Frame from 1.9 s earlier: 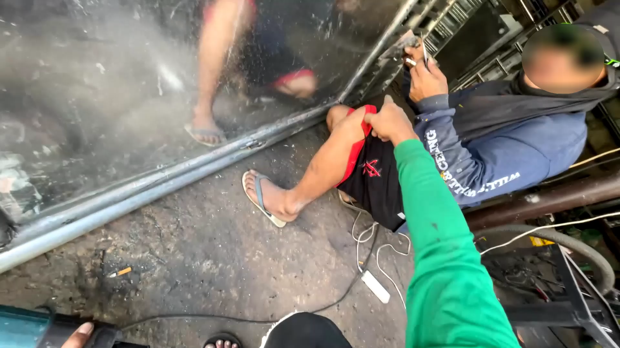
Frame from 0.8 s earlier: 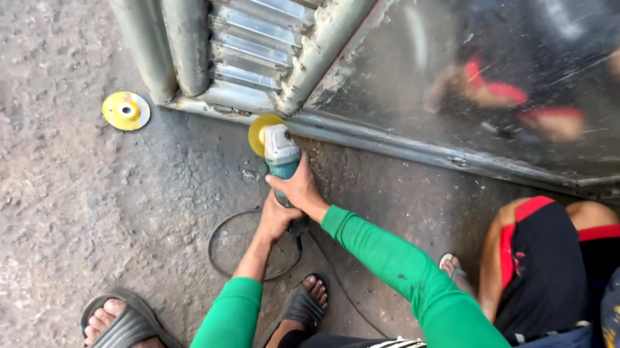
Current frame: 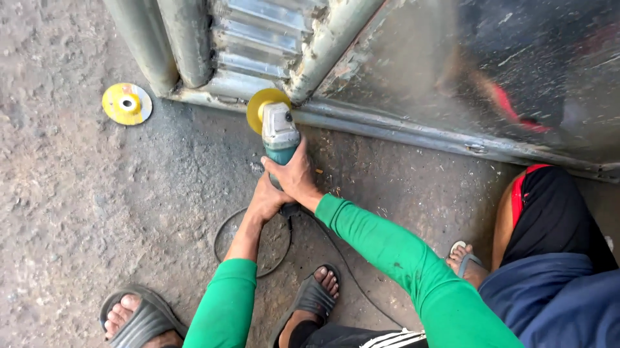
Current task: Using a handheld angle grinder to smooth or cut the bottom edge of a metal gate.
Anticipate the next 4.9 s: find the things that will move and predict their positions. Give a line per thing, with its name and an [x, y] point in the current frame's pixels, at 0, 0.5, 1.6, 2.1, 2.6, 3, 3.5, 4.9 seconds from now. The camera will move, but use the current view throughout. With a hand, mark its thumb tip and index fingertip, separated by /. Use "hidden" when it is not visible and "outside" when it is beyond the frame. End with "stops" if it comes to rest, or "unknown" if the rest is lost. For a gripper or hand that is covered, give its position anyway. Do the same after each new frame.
teal angle grinder with yellow disc: [281, 143] [279, 144] [281, 146] [282, 148] [290, 153] [291, 151] [285, 148] [308, 155]
left hand: [306, 196]/[286, 170] [306, 196]/[286, 170] [311, 198]/[290, 171] [317, 200]/[295, 173] [327, 204]/[304, 177] [328, 202]/[304, 177] [321, 198]/[296, 172] [339, 205]/[312, 176]
right hand: [261, 160]/[297, 131] [263, 160]/[297, 132] [265, 160]/[295, 132] [271, 164]/[299, 135] [278, 165]/[307, 137] [277, 165]/[306, 137] [271, 161]/[300, 131] [294, 166]/[323, 143]

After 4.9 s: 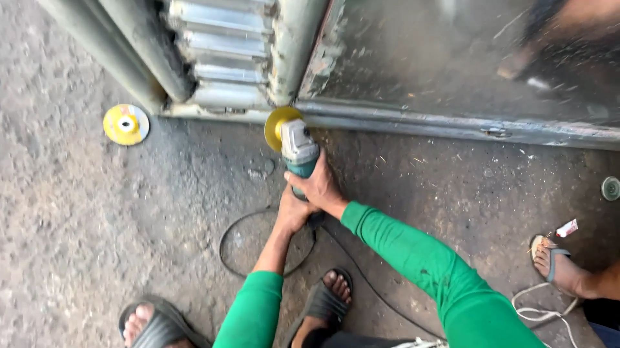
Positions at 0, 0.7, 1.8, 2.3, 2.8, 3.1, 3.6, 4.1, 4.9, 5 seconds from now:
teal angle grinder with yellow disc: [301, 159] [310, 154] [303, 157] [307, 155] [296, 168] [302, 162] [311, 157] [305, 161] [289, 166] [284, 168]
left hand: [336, 210]/[310, 181] [333, 209]/[306, 182] [297, 210]/[275, 191] [304, 209]/[280, 192] [309, 222]/[281, 208] [308, 213]/[281, 201] [315, 207]/[289, 192] [314, 215]/[288, 199] [298, 217]/[274, 192] [283, 218]/[263, 191]
right hand: [287, 173]/[318, 145] [294, 171]/[318, 146] [289, 156]/[289, 154] [293, 157]/[293, 156] [280, 169]/[280, 169] [286, 164]/[282, 161] [295, 158]/[295, 153] [288, 165]/[288, 160] [273, 176]/[290, 157] [270, 173]/[282, 160]

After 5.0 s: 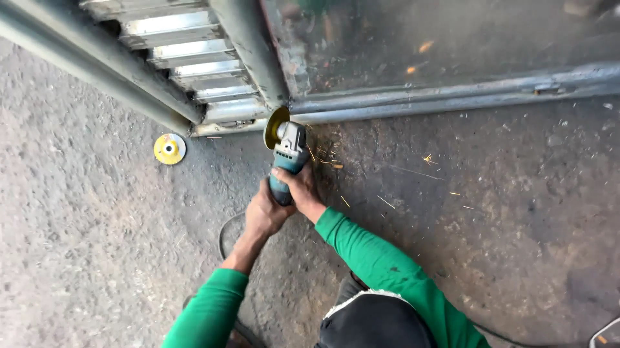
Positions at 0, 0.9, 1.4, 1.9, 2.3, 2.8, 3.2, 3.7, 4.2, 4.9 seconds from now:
teal angle grinder with yellow disc: [288, 160] [260, 141] [253, 155] [249, 142] [243, 147] [253, 147] [265, 145] [268, 146] [267, 146] [293, 144]
left hand: [292, 207]/[274, 184] [224, 177]/[225, 152] [217, 169]/[220, 152] [223, 175]/[218, 148] [219, 179]/[213, 150] [225, 182]/[222, 155] [238, 188]/[232, 165] [243, 189]/[233, 166] [245, 188]/[234, 164] [264, 177]/[261, 150]
right hand: [270, 166]/[287, 154] [253, 140]/[248, 139] [244, 140]/[242, 143] [238, 135]/[245, 139] [229, 139]/[239, 137] [236, 138]/[248, 143] [249, 145]/[256, 144] [246, 140]/[263, 147] [248, 142]/[261, 146] [282, 135]/[286, 141]

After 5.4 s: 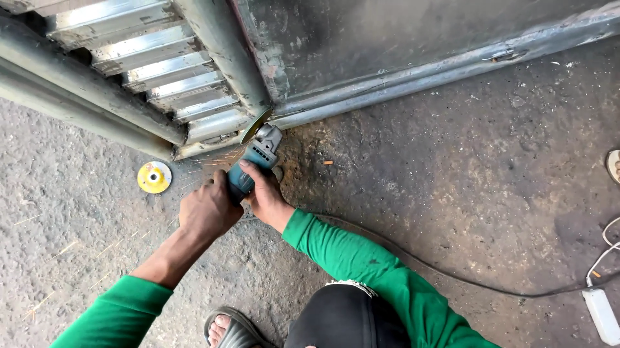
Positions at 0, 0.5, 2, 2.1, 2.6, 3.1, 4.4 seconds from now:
teal angle grinder with yellow disc: [254, 161] [256, 166] [161, 201] [161, 196] [170, 184] [170, 184] [169, 191]
left hand: [238, 210]/[223, 187] [244, 211]/[225, 187] [156, 249]/[136, 228] [156, 244]/[137, 224] [171, 233]/[152, 215] [172, 230]/[155, 214] [166, 239]/[147, 216]
right hand: [239, 160]/[248, 161] [238, 164]/[249, 166] [130, 202]/[162, 198] [130, 200]/[153, 198] [145, 193]/[162, 192] [134, 193]/[163, 189] [134, 200]/[167, 192]

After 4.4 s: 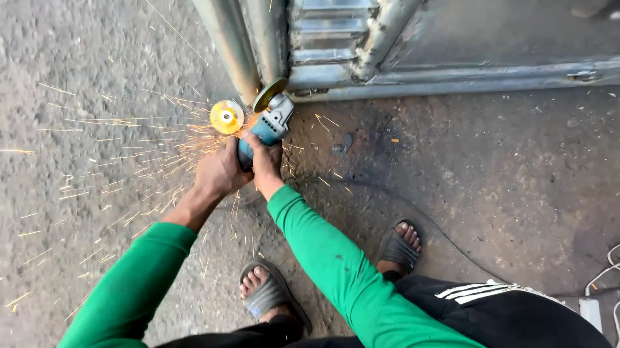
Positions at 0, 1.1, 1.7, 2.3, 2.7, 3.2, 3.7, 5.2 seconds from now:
teal angle grinder with yellow disc: [265, 130] [262, 128] [262, 151] [308, 125] [307, 119] [307, 118] [304, 124] [293, 109]
left hand: [252, 177]/[236, 151] [246, 170]/[231, 142] [283, 195]/[257, 183] [351, 127]/[321, 126] [351, 128]/[322, 117] [348, 134]/[327, 122] [334, 140]/[321, 129] [331, 161]/[328, 142]
right hand: [240, 130]/[258, 130] [235, 124]/[252, 123] [244, 162]/[258, 148] [327, 146]/[314, 99] [320, 136]/[317, 90] [322, 131]/[317, 90] [316, 137]/[312, 96] [292, 135]/[300, 86]

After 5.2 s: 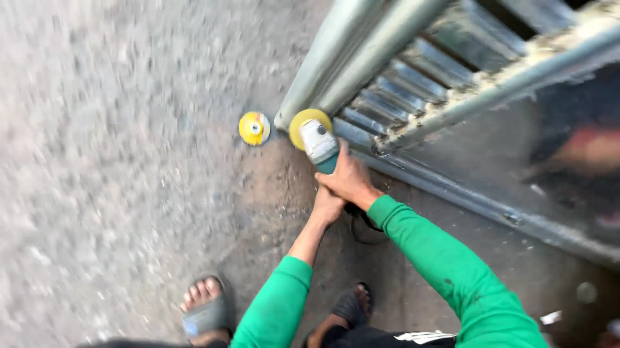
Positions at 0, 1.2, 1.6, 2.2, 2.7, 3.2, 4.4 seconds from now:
teal angle grinder with yellow disc: [324, 154] [284, 176] [278, 168] [294, 152] [291, 147] [297, 149] [288, 131]
left hand: [337, 209]/[336, 192] [264, 226]/[255, 195] [247, 189]/[241, 166] [267, 155]/[260, 145] [265, 149]/[262, 138] [284, 153]/[273, 142] [273, 119]/[268, 111]
right hand: [315, 174]/[337, 141] [277, 172]/[276, 174] [284, 158]/[263, 154] [305, 134]/[280, 132] [301, 131]/[277, 132] [304, 135]/[277, 134] [301, 121]/[284, 123]

